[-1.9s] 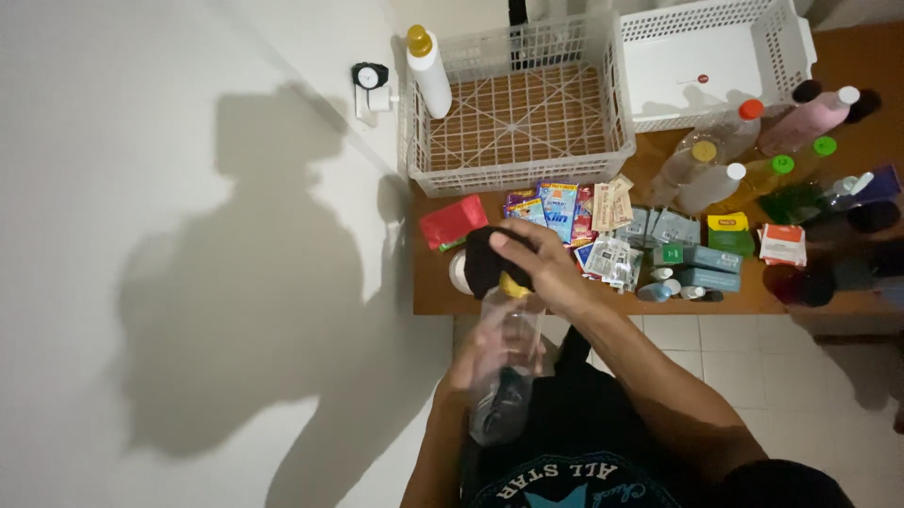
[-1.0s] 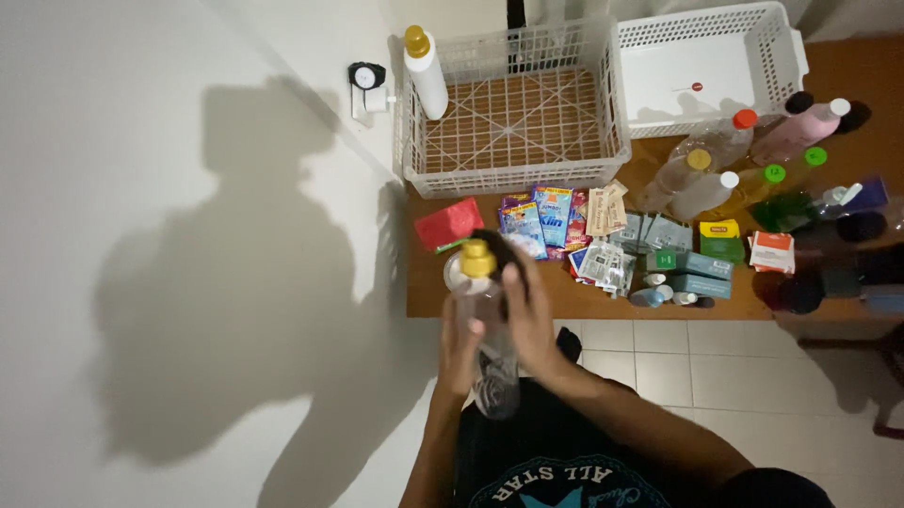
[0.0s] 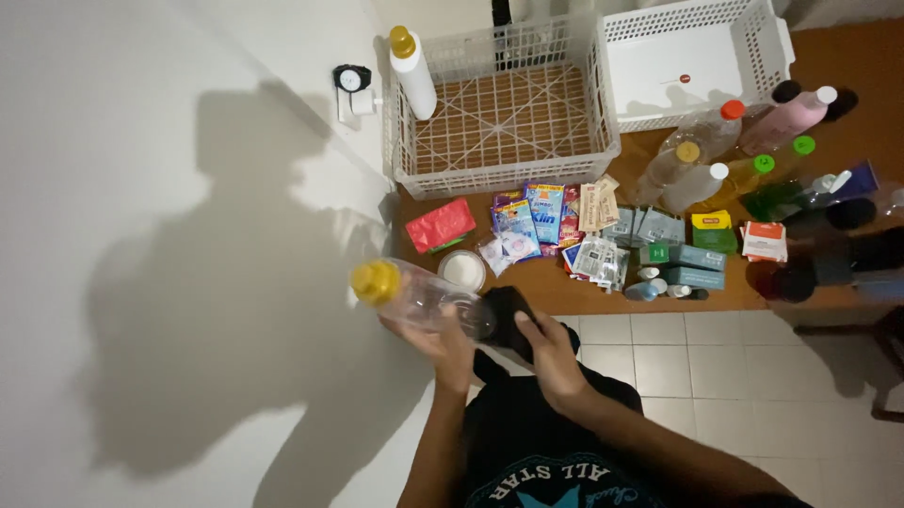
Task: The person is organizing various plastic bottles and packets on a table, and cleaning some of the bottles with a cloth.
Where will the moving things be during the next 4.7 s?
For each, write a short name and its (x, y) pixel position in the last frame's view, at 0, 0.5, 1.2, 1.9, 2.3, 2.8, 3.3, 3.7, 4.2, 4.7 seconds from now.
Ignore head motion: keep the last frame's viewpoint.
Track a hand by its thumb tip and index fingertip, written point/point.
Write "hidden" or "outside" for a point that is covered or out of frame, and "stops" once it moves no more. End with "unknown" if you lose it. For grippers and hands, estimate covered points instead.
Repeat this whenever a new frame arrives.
clear bottle with yellow cap: (429, 302) (512, 356) (437, 311) (495, 366) (485, 359) (440, 306) (427, 298) (447, 301) (463, 238) (505, 106)
black cloth: (507, 319) (481, 259) (497, 319) (481, 274) (474, 272) (484, 327) (538, 315) (535, 267) (540, 287) (540, 287)
left hand: (457, 309)/(383, 296) (467, 322)/(518, 304) (454, 313)/(399, 300) (460, 328)/(515, 320) (487, 341)/(471, 292) (489, 322)/(404, 295) (455, 302)/(379, 300) (457, 302)/(413, 278) (435, 243)/(434, 213) (512, 141)/(483, 122)
right hand: (518, 316)/(500, 314) (484, 261)/(479, 241) (515, 310)/(493, 306) (476, 279)/(472, 261) (481, 288)/(479, 265) (492, 290)/(473, 302) (545, 300)/(541, 295) (516, 293)/(528, 272) (512, 271)/(514, 237) (503, 166)/(527, 106)

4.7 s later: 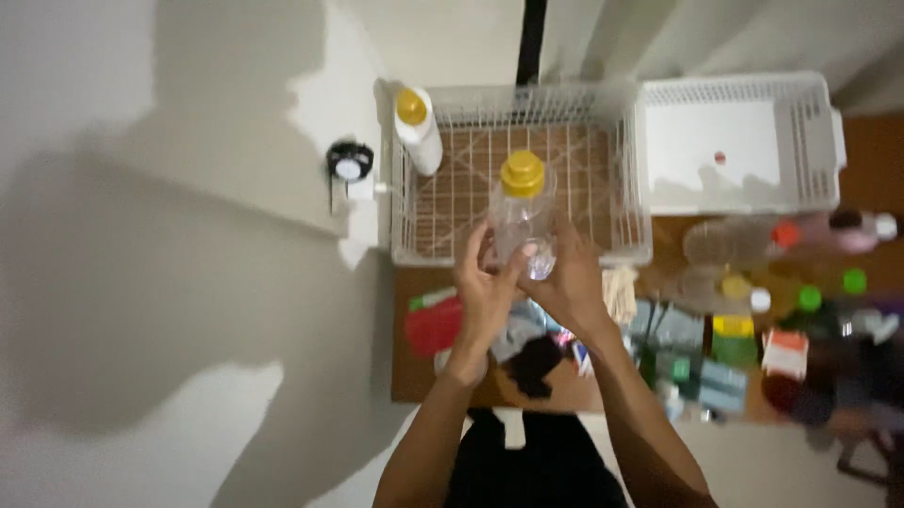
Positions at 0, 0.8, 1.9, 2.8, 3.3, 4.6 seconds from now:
clear bottle with yellow cap: (524, 222) (460, 127) (461, 140) stops
clear bottle with orange cap: (737, 240) (737, 240) (737, 240) (737, 240) (745, 246) (459, 448)
left hand: (526, 250)/(494, 217) (470, 155)/(440, 147) (532, 248)/(515, 220) (750, 299)/(746, 278) (755, 275)/(747, 253) (484, 497)/(440, 438)
right hand: (511, 272)/(548, 209) (464, 154)/(473, 110) (544, 235)/(559, 201) (817, 274)/(835, 256) (776, 251)/(790, 230) (525, 392)/(541, 365)

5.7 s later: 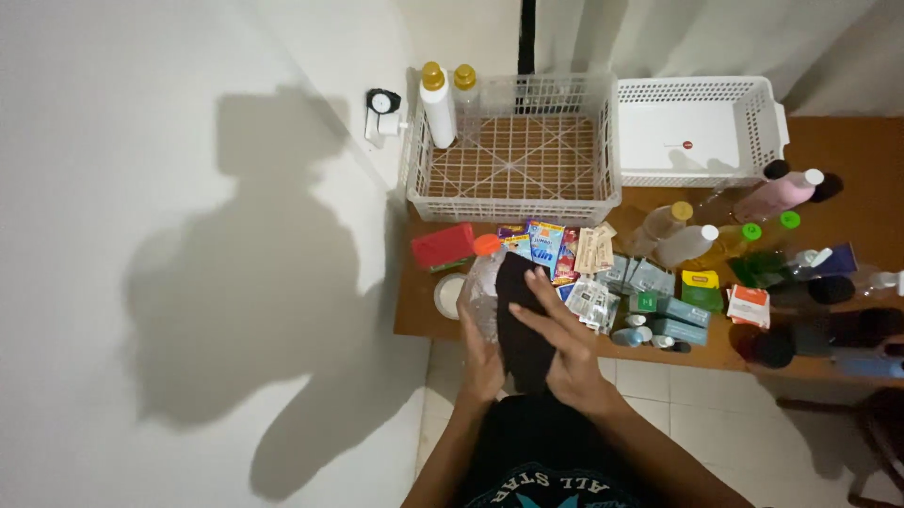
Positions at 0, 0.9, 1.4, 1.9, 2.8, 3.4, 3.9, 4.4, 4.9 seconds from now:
black cloth: (523, 322) (522, 310) (501, 299) (509, 319) (517, 270) (474, 303) (530, 292) (542, 294) (504, 279)
clear bottle with orange cap: (489, 296) (505, 314) (476, 295) (470, 294) (514, 351) (495, 345) (505, 333) (505, 342) (496, 345)
left hand: (512, 318)/(475, 276) (529, 339)/(480, 277) (499, 322)/(467, 273) (505, 326)/(456, 273) (507, 349)/(496, 291) (507, 354)/(496, 314) (538, 362)/(490, 294) (510, 353)/(495, 306) (495, 342)/(488, 303)
right hand: (528, 335)/(519, 299) (547, 272)/(531, 262) (521, 303)/(520, 266) (524, 321)/(530, 278) (535, 271)/(517, 249) (495, 333)/(487, 310) (513, 272)/(509, 277) (547, 290)/(540, 286) (496, 293)/(489, 273)

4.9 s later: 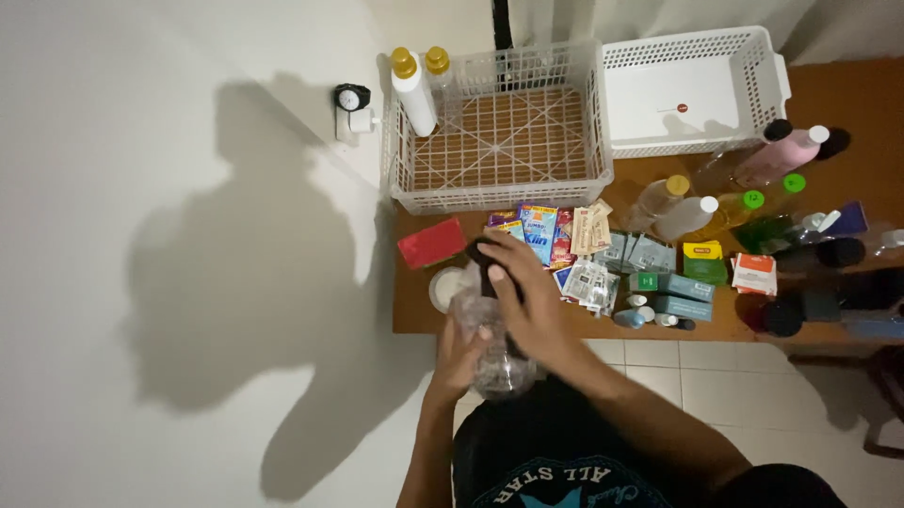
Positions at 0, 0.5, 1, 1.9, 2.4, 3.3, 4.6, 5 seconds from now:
black cloth: (490, 268) (519, 291) (523, 344) (523, 274) (518, 313) (518, 319) (545, 262) (545, 262)
clear bottle with orange cap: (494, 332) (490, 297) (476, 320) (507, 332) (487, 312) (457, 316) (489, 265) (525, 123)
left hand: (490, 332)/(482, 290) (536, 325)/(464, 276) (534, 340)/(431, 326) (507, 341)/(488, 292) (466, 321)/(452, 276) (478, 341)/(402, 312) (511, 288)/(452, 242) (547, 149)/(493, 106)
right hand: (483, 284)/(476, 263) (544, 267)/(508, 269) (536, 296)/(502, 300) (492, 273)/(498, 257) (525, 273)/(505, 261) (537, 319)/(517, 319) (550, 260)/(550, 245) (524, 107)/(547, 76)

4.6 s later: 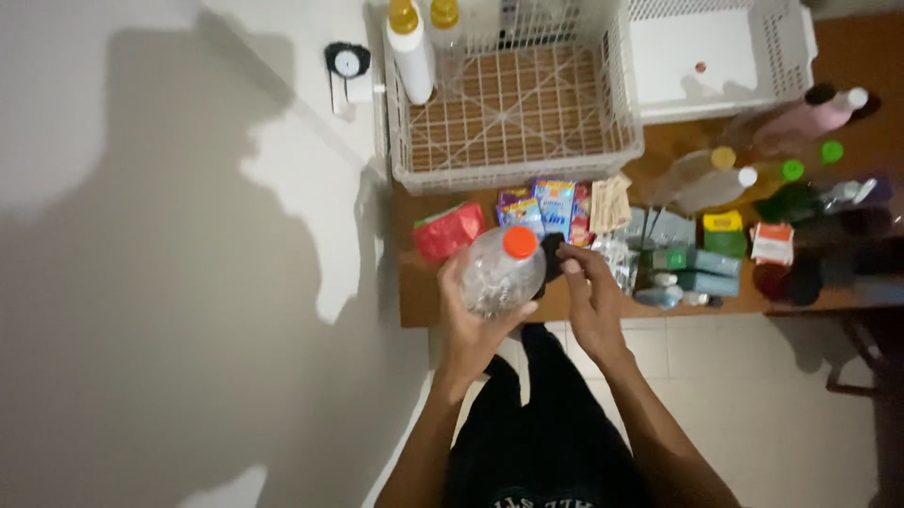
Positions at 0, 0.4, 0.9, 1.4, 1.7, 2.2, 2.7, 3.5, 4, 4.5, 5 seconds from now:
black cloth: (552, 261) (552, 261) (552, 261) (552, 261) (552, 261) (552, 261) (552, 261) (552, 261) (547, 257) (543, 253) (509, 308)
clear bottle with orange cap: (500, 272) (538, 113) (493, 44) (485, 52) stops
clear bottle with black cap: (777, 120) (777, 120) (777, 120) (777, 120) (777, 120) (777, 120) (777, 120) (783, 112) (640, 212) (463, 317) (484, 297)
left hand: (529, 304)/(462, 251) (563, 142)/(504, 90) (503, 90)/(469, 79) (487, 84)/(479, 77) (486, 87)/(482, 81) (572, 160)/(575, 149) (713, 162)/(719, 139) (770, 101)/(780, 62) (651, 245)/(635, 161) (496, 333)/(453, 289) (477, 299)/(469, 271)
right hand: (565, 266)/(564, 248) (546, 96)/(573, 60) (496, 30)/(504, 5) (485, 39)/(493, 12) (506, 59)/(520, 26) (607, 172)/(613, 155) (783, 156)/(796, 142) (814, 101)/(832, 76) (690, 209)/(713, 153) (518, 275)/(537, 263) (516, 326)/(518, 289)

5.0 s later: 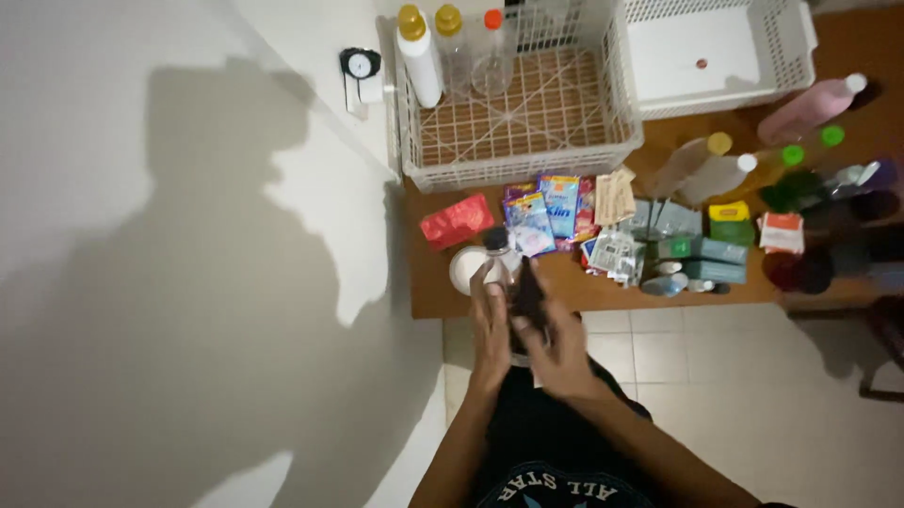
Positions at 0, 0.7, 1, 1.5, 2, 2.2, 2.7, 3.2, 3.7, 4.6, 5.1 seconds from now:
black cloth: (528, 296) (528, 265) (530, 223) (563, 283) (543, 234) (543, 218) (526, 238) (530, 319) (549, 235) (547, 215) (531, 315)
clear bottle with black cap: (501, 289) (498, 243) (518, 254) (460, 263) (558, 307) (544, 293) (533, 298) (438, 272) (560, 306) (541, 295) (475, 269)
left hand: (495, 287)/(487, 262) (492, 257)/(495, 226) (522, 245)/(519, 222) (461, 293)/(463, 278) (513, 266)/(558, 256) (533, 276)/(526, 247) (513, 280)/(520, 266) (456, 287)/(408, 267) (515, 276)/(570, 273) (525, 274)/(538, 269) (511, 278)/(448, 256)
right hand: (536, 315)/(537, 278) (533, 289)/(547, 237) (554, 255)/(551, 210) (585, 277)/(564, 262) (539, 229)/(531, 212) (542, 220)/(543, 201) (546, 237)/(535, 213) (554, 299)/(529, 289) (545, 224)/(537, 204) (564, 205)/(550, 197) (550, 291)/(527, 289)

